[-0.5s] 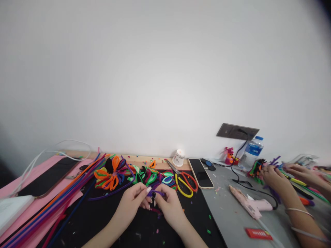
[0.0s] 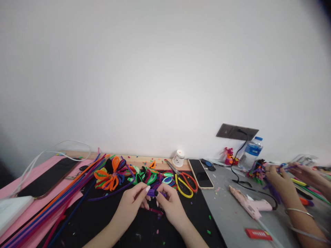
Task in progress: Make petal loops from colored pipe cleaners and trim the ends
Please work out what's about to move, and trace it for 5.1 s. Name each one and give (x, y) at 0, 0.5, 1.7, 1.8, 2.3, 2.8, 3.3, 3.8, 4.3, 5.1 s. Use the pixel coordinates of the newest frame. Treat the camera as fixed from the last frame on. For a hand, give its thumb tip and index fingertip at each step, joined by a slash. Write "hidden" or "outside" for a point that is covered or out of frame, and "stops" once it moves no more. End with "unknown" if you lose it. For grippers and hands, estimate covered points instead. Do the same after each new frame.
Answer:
left hand: (150, 188)/(150, 196) (149, 188)/(147, 200) (151, 191)/(147, 200) (151, 190)/(146, 201) (155, 192)/(148, 202) (151, 188)/(145, 198) (155, 192)/(149, 203) (157, 197)/(153, 209) (158, 199)/(152, 209) (160, 203)/(155, 212)
right hand: (155, 192)/(158, 199) (154, 191)/(155, 198) (153, 193)/(154, 200) (152, 194)/(154, 201) (155, 193)/(156, 198) (159, 187)/(161, 196) (156, 189)/(156, 200) (162, 184)/(163, 198) (161, 185)/(163, 199) (154, 192)/(157, 207)

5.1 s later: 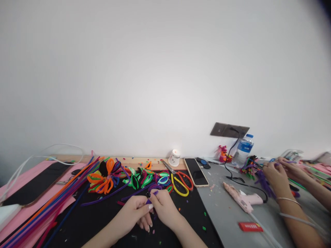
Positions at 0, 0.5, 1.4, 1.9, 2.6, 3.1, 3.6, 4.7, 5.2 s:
purple pipe cleaner petal loop: (151, 198) (150, 200) (148, 195) (148, 195) (148, 195) (148, 195) (149, 191) (149, 196) (141, 189)
left hand: (155, 203)/(151, 212) (152, 196)/(149, 210) (148, 194)/(147, 202) (148, 194)/(147, 202) (148, 194)/(147, 203) (148, 193)/(147, 201) (151, 196)/(149, 205) (148, 192)/(150, 191) (147, 190)/(146, 191)
right hand: (149, 192)/(153, 207) (151, 191)/(152, 203) (152, 193)/(153, 197) (152, 194)/(154, 198) (152, 194)/(154, 199) (151, 194)/(152, 200) (152, 193)/(154, 199) (155, 187)/(156, 197) (177, 183)/(174, 172)

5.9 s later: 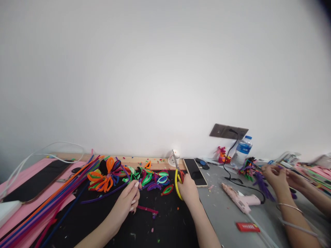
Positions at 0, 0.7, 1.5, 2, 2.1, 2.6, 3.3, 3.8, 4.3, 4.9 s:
scissors with yellow and red handles: (178, 175) (155, 193) stops
right hand: (181, 183)/(181, 181) (153, 204)/(158, 189) (153, 202)/(160, 195) (152, 202)/(160, 197) (152, 202)/(160, 197) (152, 203)/(160, 199) (152, 202)/(162, 199) (152, 203)/(161, 199) (152, 203)/(159, 198) (152, 202)/(160, 196)

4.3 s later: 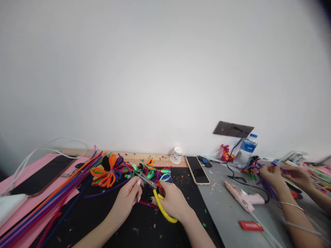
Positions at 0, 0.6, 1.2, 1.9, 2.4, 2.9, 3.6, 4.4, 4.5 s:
purple pipe cleaner petal loop: (141, 183) (141, 183) (141, 183) (141, 183) (141, 183) (142, 183) (146, 190) (153, 195) (154, 195)
scissors with yellow and red handles: (157, 190) (157, 191) (157, 190) (157, 190) (156, 191) (159, 189) (174, 175) (176, 178) (176, 178)
red and green petal loop: hidden hidden hidden hidden hidden (167, 225) (167, 238) stops
left hand: (143, 181)/(143, 187) (143, 181)/(144, 187) (143, 180)/(143, 187) (142, 181)/(140, 191) (142, 181)/(143, 188) (142, 181)/(143, 189) (146, 183)/(146, 186) (152, 195)/(148, 205) (152, 195)/(148, 205)
right hand: (154, 200)/(161, 195) (154, 198)/(162, 193) (154, 198)/(160, 191) (154, 198)/(159, 190) (158, 194)/(161, 196) (161, 191)/(164, 195) (177, 180)/(177, 175) (157, 188)/(156, 193) (157, 188)/(157, 194)

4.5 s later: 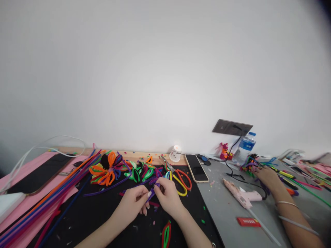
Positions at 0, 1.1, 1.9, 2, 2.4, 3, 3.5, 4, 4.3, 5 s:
purple pipe cleaner petal loop: (153, 192) (152, 189) (152, 189) (152, 189) (150, 192) (151, 194) (152, 201) (154, 194) (155, 194) (159, 173)
left hand: (151, 193)/(148, 203) (155, 195)/(148, 200) (154, 192)/(147, 199) (154, 192)/(147, 199) (153, 191)/(148, 199) (154, 192)/(148, 200) (157, 197)/(150, 206) (157, 198)/(150, 214) (155, 195)/(148, 211) (146, 198)/(147, 190)
right hand: (156, 186)/(156, 192) (151, 190)/(157, 198) (151, 190)/(156, 196) (151, 190)/(156, 195) (153, 189)/(157, 193) (153, 191)/(158, 194) (153, 188)/(158, 197) (155, 184)/(159, 195) (157, 184)/(162, 194) (166, 176)/(167, 180)

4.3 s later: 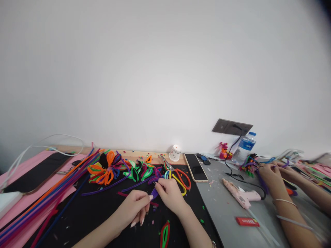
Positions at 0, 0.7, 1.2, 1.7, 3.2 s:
purple pipe cleaner petal loop: (154, 194) (158, 173) stops
short magenta pipe cleaner: hidden (151, 203) (144, 194) (146, 186) (142, 206)
left hand: (155, 195)/(147, 211) (145, 198)/(146, 190) (139, 196)/(145, 195) (137, 189)/(144, 188) (151, 192)/(151, 189)
right hand: (157, 183)/(161, 194) (166, 176)/(166, 179) (165, 176)/(165, 182) (158, 185)/(156, 184) (153, 186)/(159, 185)

